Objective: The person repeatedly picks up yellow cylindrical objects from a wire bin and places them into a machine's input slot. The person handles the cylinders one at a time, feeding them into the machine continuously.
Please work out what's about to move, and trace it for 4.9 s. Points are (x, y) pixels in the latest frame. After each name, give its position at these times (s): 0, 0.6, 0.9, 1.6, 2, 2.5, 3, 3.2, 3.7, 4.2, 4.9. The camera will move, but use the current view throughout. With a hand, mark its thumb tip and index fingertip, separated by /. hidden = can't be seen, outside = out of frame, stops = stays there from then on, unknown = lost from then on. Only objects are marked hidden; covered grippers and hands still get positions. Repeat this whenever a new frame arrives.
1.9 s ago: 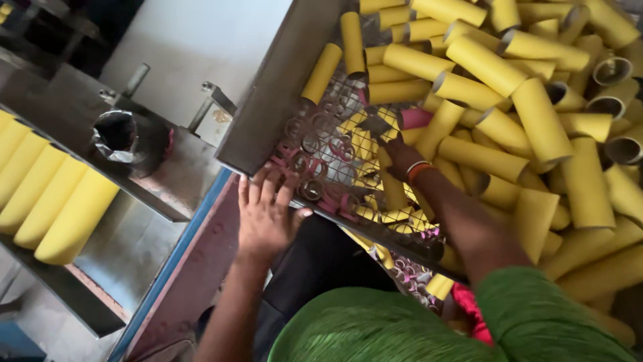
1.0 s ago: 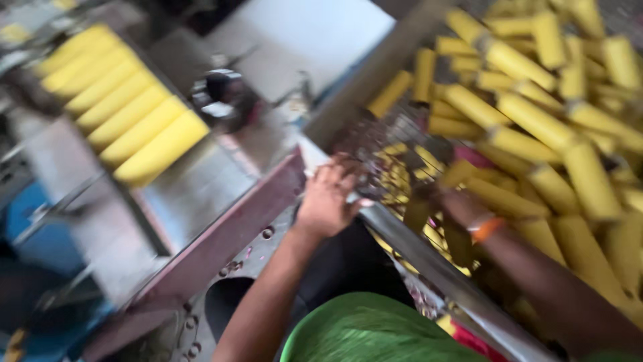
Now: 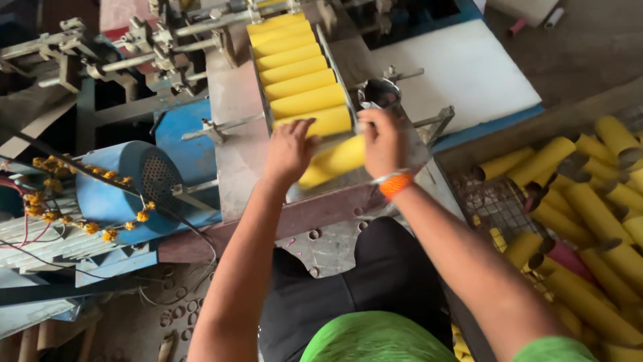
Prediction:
yellow cardboard tube: (315, 124) (306, 98) (306, 98) (306, 98) (306, 98) (306, 98) (306, 98) hidden hidden hidden hidden
yellow cardboard tube: (333, 162) (313, 119) (313, 119) (313, 119) (313, 119) (313, 119) (313, 119) (313, 119) (313, 119) hidden hidden
yellow cardboard tube: hidden hidden hidden (556, 215) (390, 152) (307, 133) (307, 100) stops
yellow cardboard tube: hidden hidden hidden (602, 288) (495, 199) (370, 160) (328, 152) (313, 123) stops
yellow cardboard tube: hidden hidden hidden hidden hidden hidden hidden hidden (497, 289) (500, 276) (523, 259)
left hand: (318, 141)/(313, 120) (372, 174)/(373, 138) (461, 254)/(477, 217) (480, 259)/(492, 207) (399, 176)/(400, 128) (343, 175)/(328, 138) (322, 167)/(324, 139) (368, 173)/(367, 136) (451, 250)/(465, 207) (450, 253)/(460, 209) (446, 250)/(456, 210)
right hand: (360, 125)/(362, 113) (563, 243)/(574, 237) (540, 275)/(533, 257) (561, 235)/(571, 228) (520, 159)/(523, 139) (408, 130)/(407, 119) (552, 166)/(549, 162) (561, 238)/(563, 240) (512, 250)/(512, 234) (510, 236)/(509, 216) (559, 269)/(553, 254)

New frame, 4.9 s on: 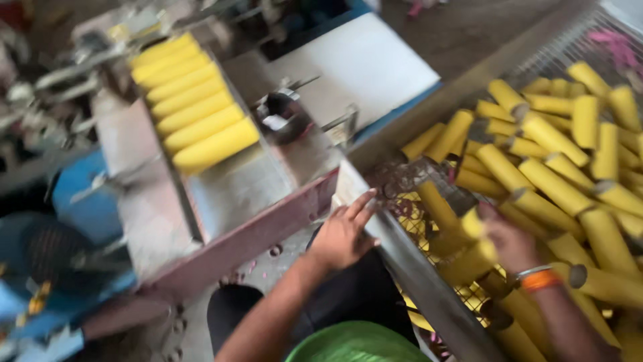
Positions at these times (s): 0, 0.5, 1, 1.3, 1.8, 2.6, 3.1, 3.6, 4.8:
yellow cardboard tube: (457, 233) (279, 156) (222, 120) (222, 120) (222, 120) (222, 120) (222, 120) (222, 120) hidden
yellow cardboard tube: (469, 263) (298, 196) (261, 179) (244, 169) (223, 126) stops
yellow cardboard tube: hidden hidden hidden hidden hidden (483, 214) (487, 205) (495, 128) (211, 107)
yellow cardboard tube: hidden hidden hidden hidden hidden hidden (465, 218) (477, 168) (249, 169)
left hand: (376, 244)/(377, 203) (283, 186)/(267, 143) (259, 192)/(242, 158) (244, 190)/(230, 158) (306, 205)/(302, 165) (406, 244)/(416, 207) (403, 241)/(413, 208) (407, 229)/(407, 179) (256, 187)/(240, 153)
right hand: (488, 236)/(481, 222) (324, 151)/(321, 126) (280, 146)/(278, 130) (328, 146)/(339, 123) (476, 220)/(487, 210) (448, 249)/(456, 231) (508, 209)/(522, 205) (535, 148)/(549, 122) (310, 156)/(309, 141)

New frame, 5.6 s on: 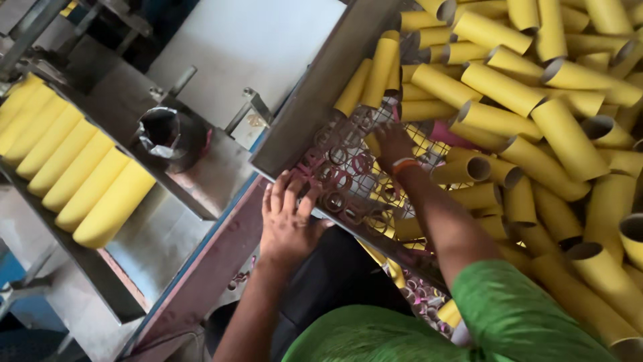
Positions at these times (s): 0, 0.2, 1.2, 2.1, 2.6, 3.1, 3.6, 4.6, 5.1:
yellow cardboard tube: hidden hidden (339, 100) (121, 221) (62, 192) stops
yellow cardboard tube: hidden hidden (347, 148) (173, 238) (150, 222) (90, 196) stops
yellow cardboard tube: hidden hidden hidden hidden hidden hidden hidden (456, 194) (435, 185)
yellow cardboard tube: hidden hidden hidden hidden hidden hidden hidden (455, 228) (419, 213)
left hand: (333, 224)/(318, 185) (326, 228)/(318, 189) (288, 227)/(256, 178) (162, 243)/(127, 222) (138, 246)/(123, 228) (302, 229)/(290, 191) (326, 227)/(316, 195) (330, 222)/(321, 191) (336, 216)/(325, 185)
right hand: (375, 156)/(375, 134) (376, 154)/(372, 144) (384, 118)/(375, 80) (171, 192)/(143, 176) (308, 167)/(301, 144) (397, 211)/(393, 192) (429, 225)/(420, 203) (475, 217)/(474, 209) (450, 199)/(456, 204)

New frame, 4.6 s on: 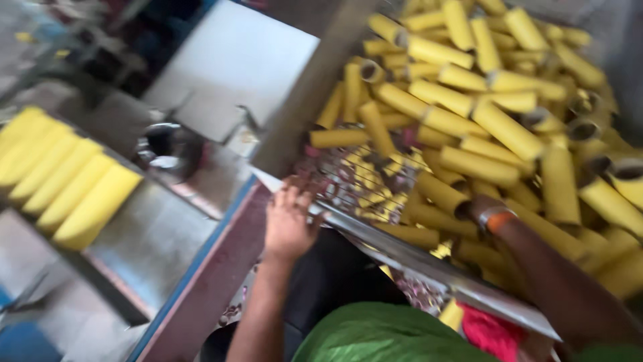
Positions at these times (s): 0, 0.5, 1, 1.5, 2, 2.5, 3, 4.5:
yellow cardboard tube: (440, 193) (420, 184) (320, 174) (131, 229) (70, 186) (70, 186) (70, 186) hidden
yellow cardboard tube: (442, 221) (409, 208) (336, 194) (169, 252) (121, 224) (86, 189) stops
pair of yellow cardboard tubes: hidden hidden hidden hidden hidden (344, 139) (354, 150) (89, 224)
left hand: (327, 214)/(318, 185) (333, 210)/(321, 181) (300, 218)/(274, 169) (134, 241)/(101, 223) (117, 244)/(113, 231) (318, 188)/(303, 165) (322, 182)/(308, 171) (309, 196)/(290, 168)
right hand: (459, 213)/(457, 207) (434, 196)/(441, 201) (371, 152)/(356, 136) (243, 201)/(234, 185) (274, 172)/(272, 153) (364, 132)/(356, 115) (315, 155)/(312, 146) (402, 153)/(402, 146)

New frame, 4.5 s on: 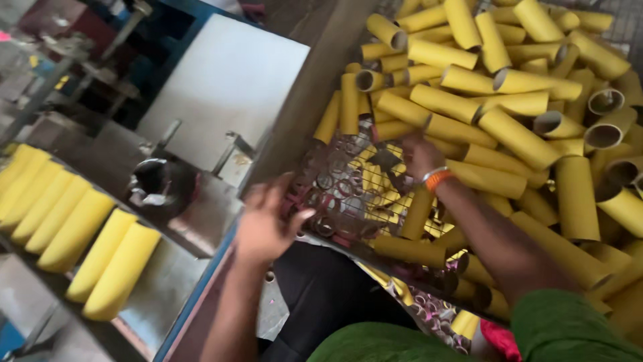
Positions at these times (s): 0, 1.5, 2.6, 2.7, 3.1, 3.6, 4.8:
pair of yellow cardboard tubes: hidden (143, 255) (84, 241) (84, 241) (84, 241) (84, 241) hidden
pair of yellow cardboard tubes: hidden hidden (347, 127) (347, 127) (347, 129) (319, 158) (87, 240)
left hand: (305, 214)/(284, 186) (169, 288)/(110, 255) (318, 188)/(306, 179) (316, 188)/(305, 180) (315, 188)/(302, 181) (324, 246)/(270, 175) (315, 174)/(301, 164)
right hand: (401, 156)/(401, 149) (144, 252)/(143, 246) (354, 163)/(349, 144) (352, 169)/(349, 142) (365, 161)/(360, 149) (359, 144)/(348, 134) (338, 116)/(326, 106)

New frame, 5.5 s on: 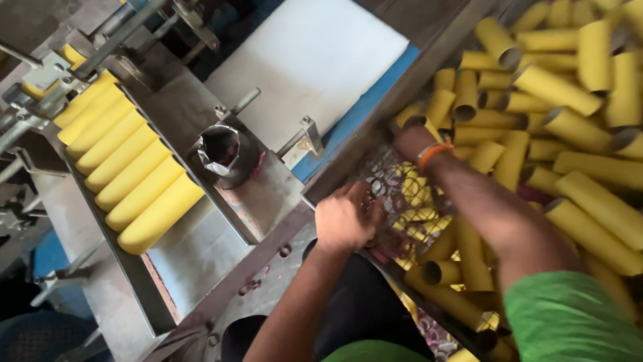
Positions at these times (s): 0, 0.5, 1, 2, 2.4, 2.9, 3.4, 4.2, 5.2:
pair of yellow cardboard tubes: (417, 121) (370, 169) (204, 232) (152, 216) (152, 216) (152, 216) (152, 216) hidden hidden
pair of yellow cardboard tubes: hidden hidden hidden hidden (480, 205) (408, 214) (198, 251) (155, 235) (155, 235)
pair of yellow cardboard tubes: hidden hidden hidden hidden hidden hidden hidden (452, 251) (238, 258)
left hand: (383, 200)/(368, 189) (334, 275)/(273, 203) (218, 270)/(165, 225) (385, 216)/(377, 199) (382, 217)/(370, 207) (369, 291)/(326, 211) (220, 281)/(170, 233) (399, 270)/(389, 239) (256, 325)/(180, 280)
right hand: (402, 139)/(391, 132) (392, 139)/(393, 127) (197, 237)/(199, 225) (481, 155)/(501, 132) (467, 180)/(477, 166) (449, 199)/(446, 184) (205, 241)/(204, 231) (464, 269)/(468, 233) (278, 228)/(264, 209)

